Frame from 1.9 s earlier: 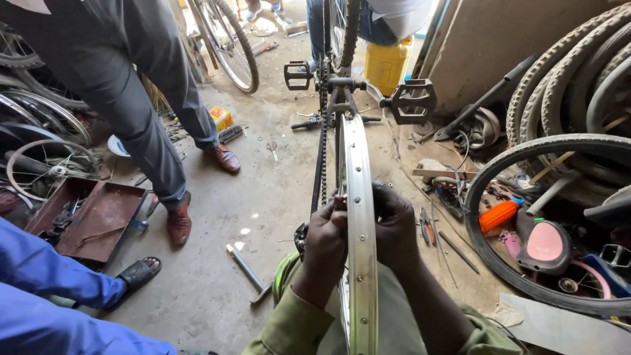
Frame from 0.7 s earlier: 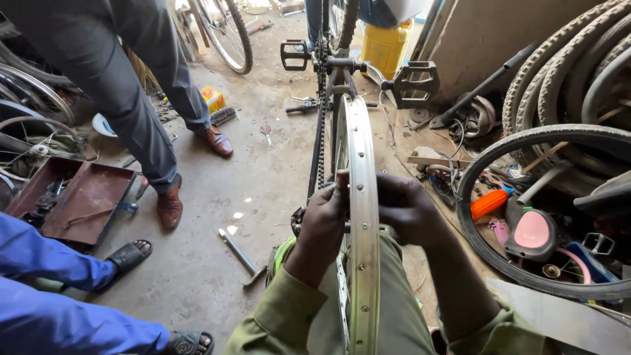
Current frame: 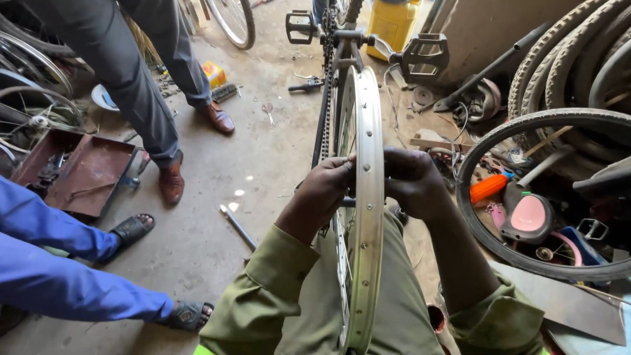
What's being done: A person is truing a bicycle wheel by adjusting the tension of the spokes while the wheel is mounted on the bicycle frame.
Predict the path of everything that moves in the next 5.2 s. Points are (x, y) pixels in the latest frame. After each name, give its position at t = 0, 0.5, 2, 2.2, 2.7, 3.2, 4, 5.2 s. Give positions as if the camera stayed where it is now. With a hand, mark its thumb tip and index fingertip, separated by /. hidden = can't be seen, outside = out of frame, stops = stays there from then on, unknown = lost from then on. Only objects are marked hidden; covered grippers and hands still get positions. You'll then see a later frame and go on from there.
silver spoked bicycle wheel without tire: (367, 202) (376, 205) (373, 211) (370, 213) (374, 219) (371, 215) (366, 198) (354, 198)
left hand: (356, 157)/(363, 177) (353, 159)/(367, 179) (373, 134)/(379, 129) (375, 140)/(381, 142) (375, 129)/(384, 139) (366, 133)/(373, 137) (360, 128)/(358, 115) (359, 117)/(351, 93)
right hand: (362, 187)/(361, 168) (363, 170)/(372, 174) (375, 234)/(370, 230) (374, 243)/(370, 242) (378, 226)/(371, 225) (402, 175)/(405, 180) (379, 121)/(387, 107) (378, 98)/(377, 95)

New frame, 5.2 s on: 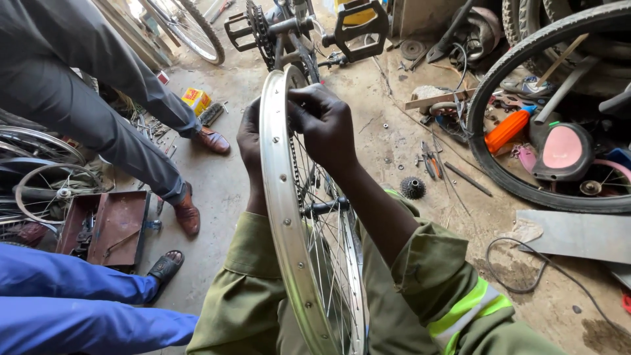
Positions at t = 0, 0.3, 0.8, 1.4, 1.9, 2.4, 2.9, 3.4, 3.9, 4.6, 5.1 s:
silver spoked bicycle wheel without tire: (301, 209) (301, 213) (310, 210) (306, 213) (308, 220) (301, 217) (309, 220) (315, 218) (313, 215) (312, 210) (312, 217)
left hand: (287, 120)/(271, 97) (284, 114)/(281, 102) (275, 120)/(285, 121) (268, 137)/(280, 156) (266, 148)/(290, 154) (264, 163)/(290, 159) (271, 165)/(301, 168) (289, 156)/(309, 178) (277, 162)/(300, 172) (279, 168)/(301, 174) (296, 172)/(310, 174)
right hand: (285, 101)/(284, 98) (282, 106)/(281, 106) (280, 142)/(277, 113) (283, 156)/(296, 157) (275, 152)/(294, 166) (262, 158)/(288, 164) (273, 166)/(295, 172) (303, 195)/(289, 174) (279, 164)/(293, 169) (297, 173)/(298, 166) (276, 195)/(301, 204)

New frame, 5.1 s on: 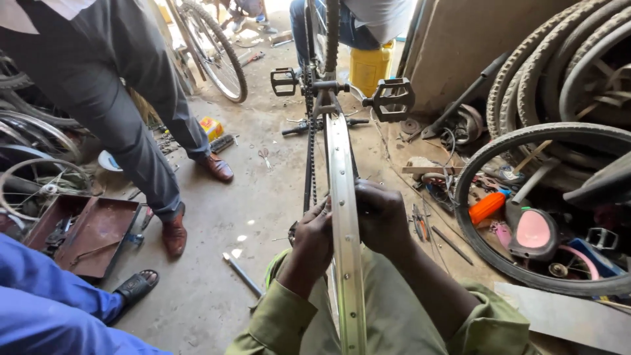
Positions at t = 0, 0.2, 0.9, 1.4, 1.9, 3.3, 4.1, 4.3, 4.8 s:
silver spoked bicycle wheel without tire: (346, 235) (344, 234) (349, 240) (340, 237) (344, 249) (342, 249) (343, 237) (344, 242) (346, 243)
small metal spoke wrench: hidden hidden hidden (364, 211) (396, 221) (383, 293) (379, 273) (381, 241) (383, 300)
left hand: (332, 199)/(342, 202) (320, 202)/(335, 207) (340, 199)/(348, 213) (332, 210)/(341, 215) (328, 269)/(337, 272) (345, 293)/(318, 246) (317, 295)/(318, 246) (307, 293)/(311, 252) (301, 291)/(313, 258)
right hand: (329, 208)/(347, 218) (330, 195)/(354, 211) (319, 231)/(333, 221) (339, 218)/(341, 219) (387, 220)/(379, 218) (382, 293)/(374, 296) (387, 275)/(376, 266) (389, 258)/(376, 244) (379, 304)/(375, 311)

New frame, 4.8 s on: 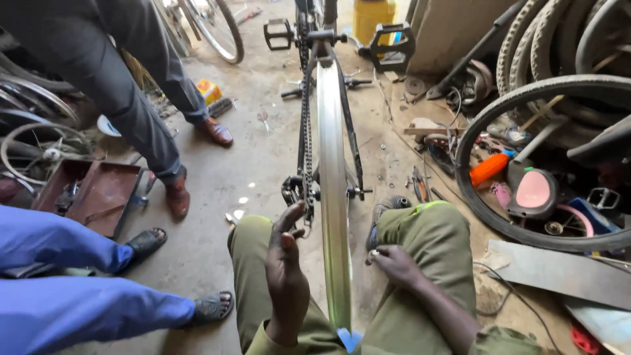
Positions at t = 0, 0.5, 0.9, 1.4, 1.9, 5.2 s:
small metal spoke wrench: (374, 254) (372, 255) (373, 254) (373, 254) (378, 242) hidden
left hand: (284, 237)/(300, 207) (319, 252)/(307, 209) (324, 249)/(307, 213) stops
right hand: (370, 258)/(366, 264) (367, 260)/(366, 263) (367, 259)/(365, 258) (368, 258)/(365, 256) (373, 248)/(374, 248) (353, 168)/(350, 171)

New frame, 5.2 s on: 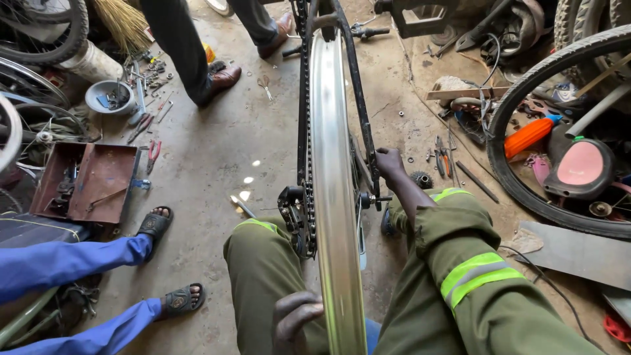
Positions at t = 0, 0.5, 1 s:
right hand: (371, 154)/(367, 156) (364, 149)/(367, 152) (396, 122)/(392, 123)

